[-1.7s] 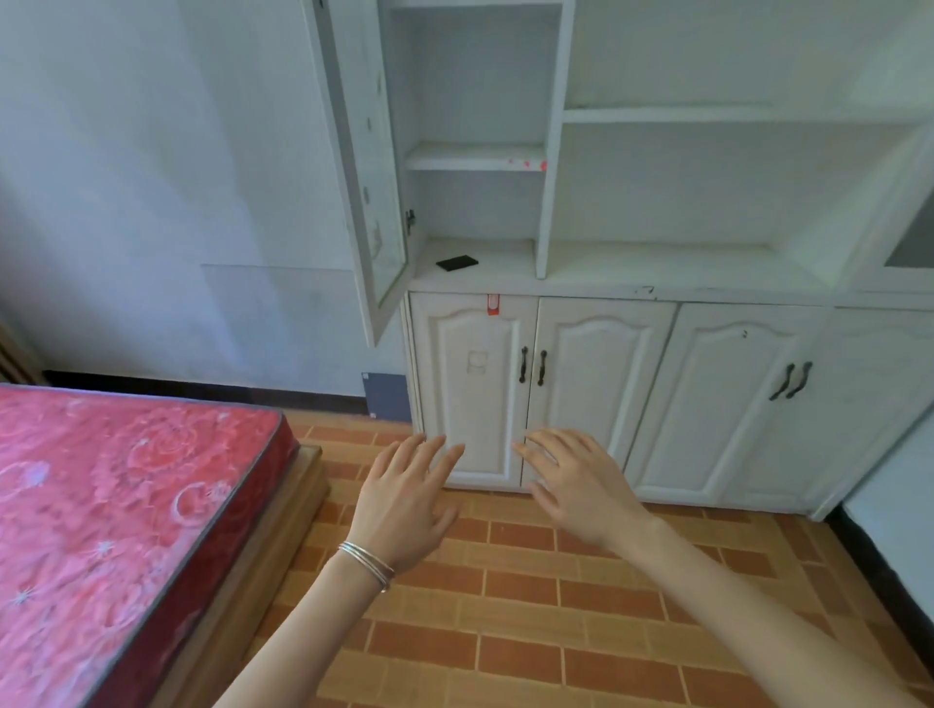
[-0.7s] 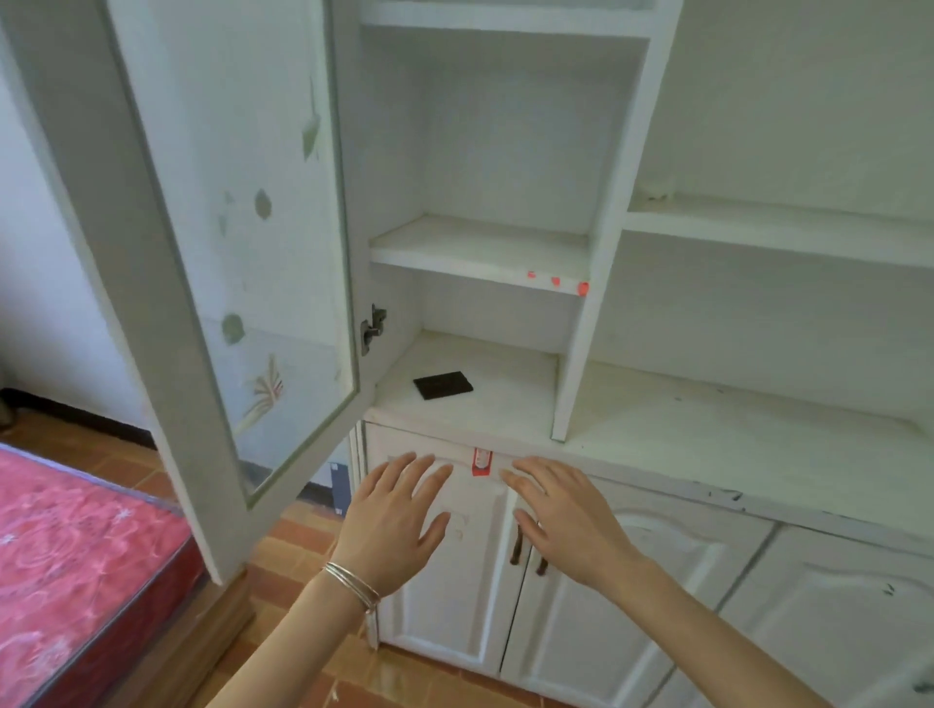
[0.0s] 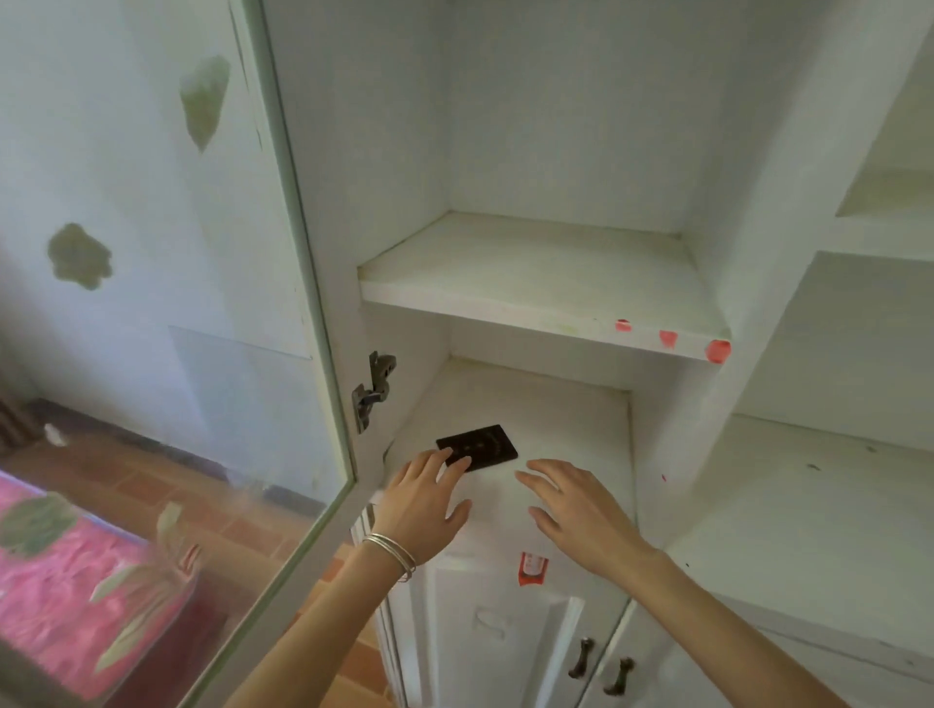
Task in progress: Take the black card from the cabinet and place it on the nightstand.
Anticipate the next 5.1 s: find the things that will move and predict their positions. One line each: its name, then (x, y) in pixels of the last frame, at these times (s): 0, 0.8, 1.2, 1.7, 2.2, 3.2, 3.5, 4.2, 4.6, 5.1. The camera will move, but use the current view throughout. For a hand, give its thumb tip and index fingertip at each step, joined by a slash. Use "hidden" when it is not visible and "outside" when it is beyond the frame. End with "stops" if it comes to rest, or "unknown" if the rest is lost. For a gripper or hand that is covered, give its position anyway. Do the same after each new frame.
black card with gold lettering: (477, 448) (486, 452) (482, 456) (441, 589) hidden hidden hidden hidden hidden hidden
left hand: (466, 504)/(457, 481) (484, 476)/(462, 433) (489, 492)/(463, 436) (431, 681)/(383, 620) unknown
right hand: (530, 505)/(517, 468) (534, 469)/(525, 444) (506, 457)/(508, 431) (450, 561)/(452, 553) outside unknown

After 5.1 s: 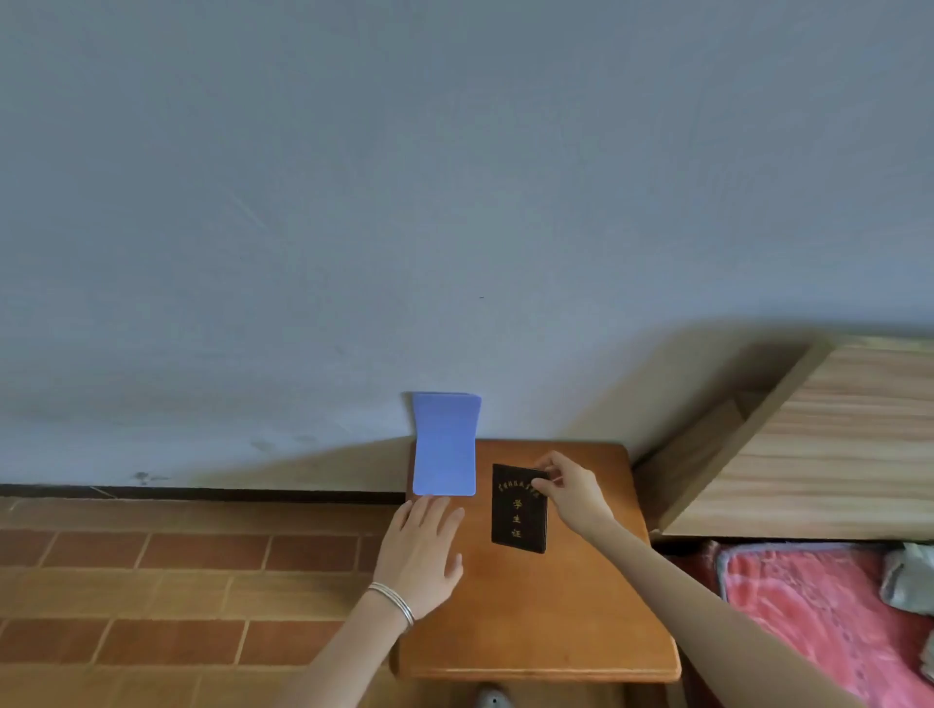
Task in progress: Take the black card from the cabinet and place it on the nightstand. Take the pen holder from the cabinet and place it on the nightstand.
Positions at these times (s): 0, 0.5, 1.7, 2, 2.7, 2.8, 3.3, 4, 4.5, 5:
black card with gold lettering: (518, 508) (496, 446) hidden hidden hidden hidden hidden hidden hidden hidden
left hand: (458, 581)/(455, 533) (459, 524)/(460, 491) (523, 440)/(531, 410) (717, 388)/(728, 354) unknown
right hand: (536, 479)/(534, 473) (513, 452)/(515, 441) (576, 429)/(575, 395) (780, 419)/(804, 362) unknown

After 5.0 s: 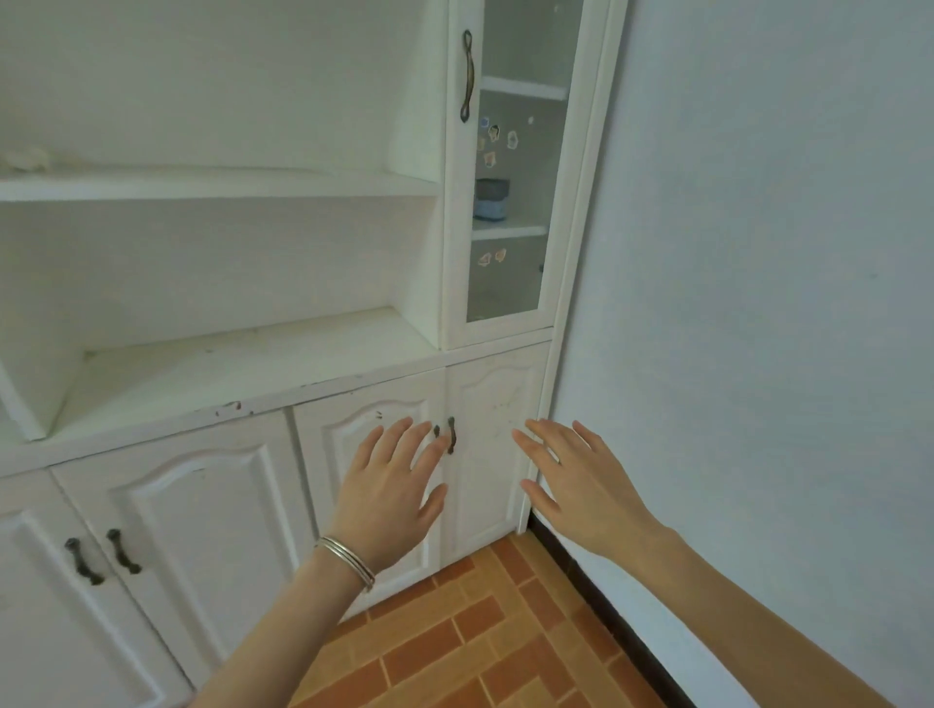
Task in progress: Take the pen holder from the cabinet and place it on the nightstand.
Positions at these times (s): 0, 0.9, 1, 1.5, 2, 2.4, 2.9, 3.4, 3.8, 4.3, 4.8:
white glass cabinet door with cartoon stickers: (520, 134) (520, 134) (520, 134) (514, 126) (525, 126) (569, 138) (632, 145) (663, 146) stops
left hand: (442, 484)/(435, 448) (423, 262)/(418, 247) (421, 249)/(415, 234) (417, 220)/(418, 185) (415, 220)/(414, 187) (460, 249)/(463, 221) (516, 258)/(518, 237) (540, 265)/(549, 234) (511, 257)/(515, 230) (487, 230)/(480, 224) (487, 230)/(477, 228)
right hand: (526, 476)/(522, 437) (460, 264)/(456, 240) (455, 254)/(449, 228) (450, 228)/(442, 213) (459, 225)/(469, 224) (520, 236)/(524, 232) (619, 244)/(618, 230) (669, 245)/(668, 231) (602, 231)/(592, 226) (539, 207)/(530, 196) (513, 187)/(502, 172)

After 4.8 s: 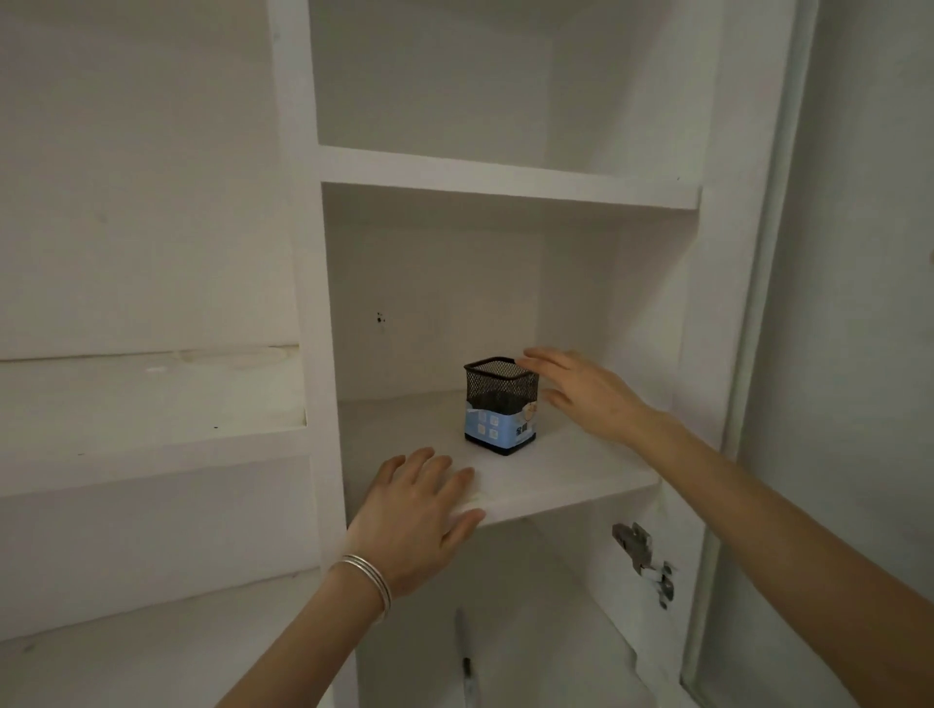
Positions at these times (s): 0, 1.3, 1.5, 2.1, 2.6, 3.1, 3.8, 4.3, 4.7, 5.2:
black mesh pen holder with blue label: (501, 406) outside hidden hidden hidden hidden hidden hidden hidden hidden
left hand: (473, 507)/(459, 485) outside outside unknown
right hand: (546, 386)/(521, 354) outside unknown

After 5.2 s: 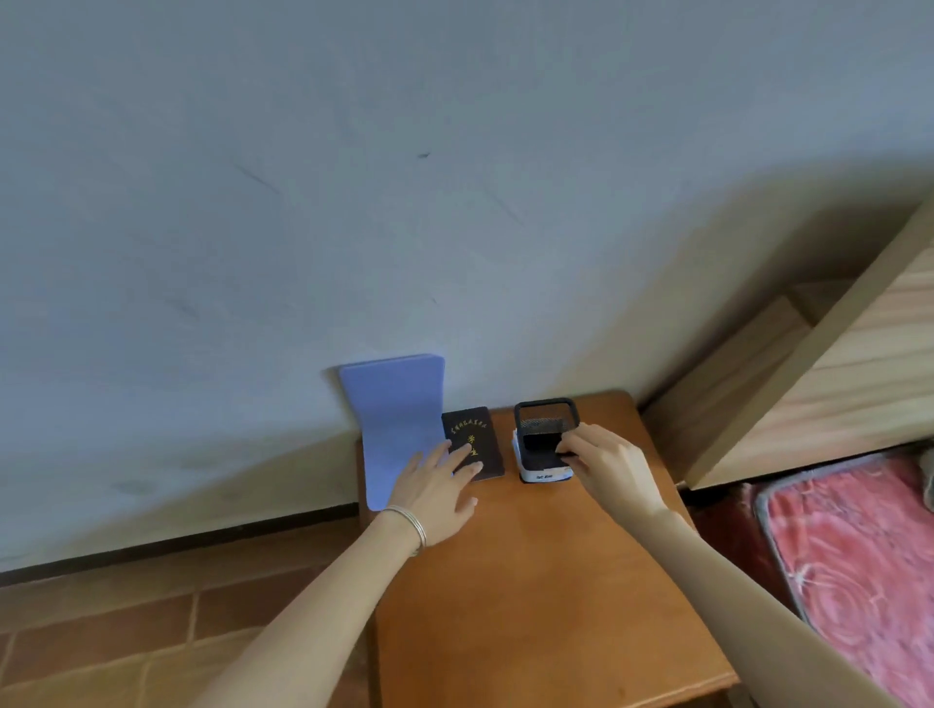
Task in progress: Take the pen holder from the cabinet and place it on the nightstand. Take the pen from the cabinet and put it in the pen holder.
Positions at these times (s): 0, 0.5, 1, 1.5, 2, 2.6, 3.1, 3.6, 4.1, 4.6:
black mesh pen holder with blue label: (546, 441) (520, 409) stops
left hand: (475, 489)/(480, 454) (479, 475)/(474, 458) (548, 414)/(533, 393) outside unknown
right hand: (576, 466)/(567, 457) (557, 428)/(541, 421) (642, 407)/(635, 363) unknown

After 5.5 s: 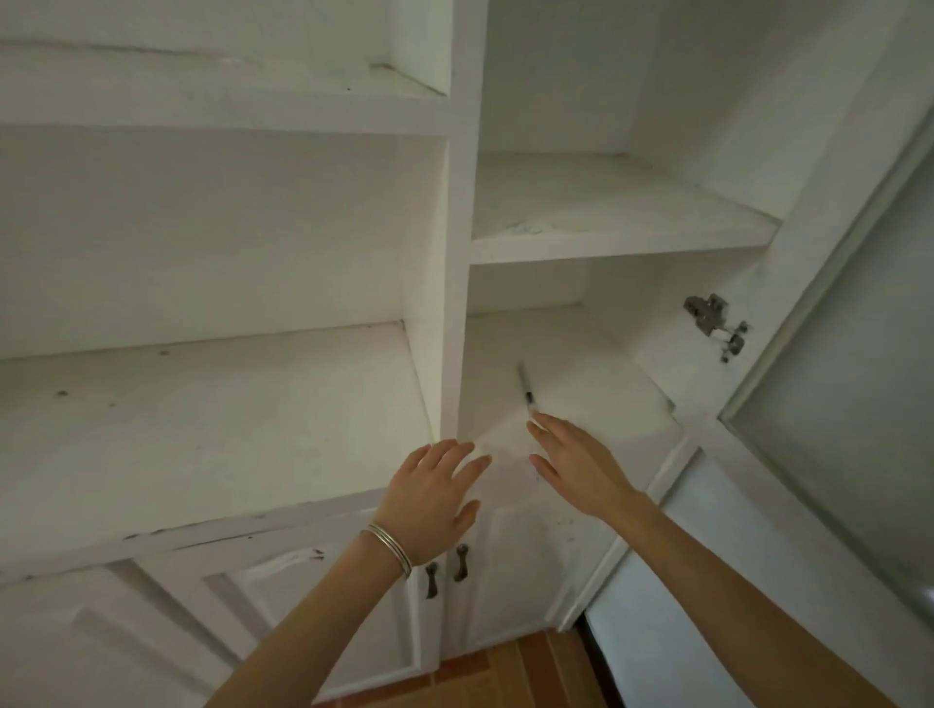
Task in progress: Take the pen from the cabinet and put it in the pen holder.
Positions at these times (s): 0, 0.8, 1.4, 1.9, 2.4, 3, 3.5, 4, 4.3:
clear pen with black grip: (527, 391) (518, 438) outside hidden hidden hidden hidden hidden hidden
left hand: (476, 502)/(480, 467) (431, 543)/(426, 502) unknown
right hand: (531, 449)/(531, 413) (515, 471)/(513, 468) outside unknown

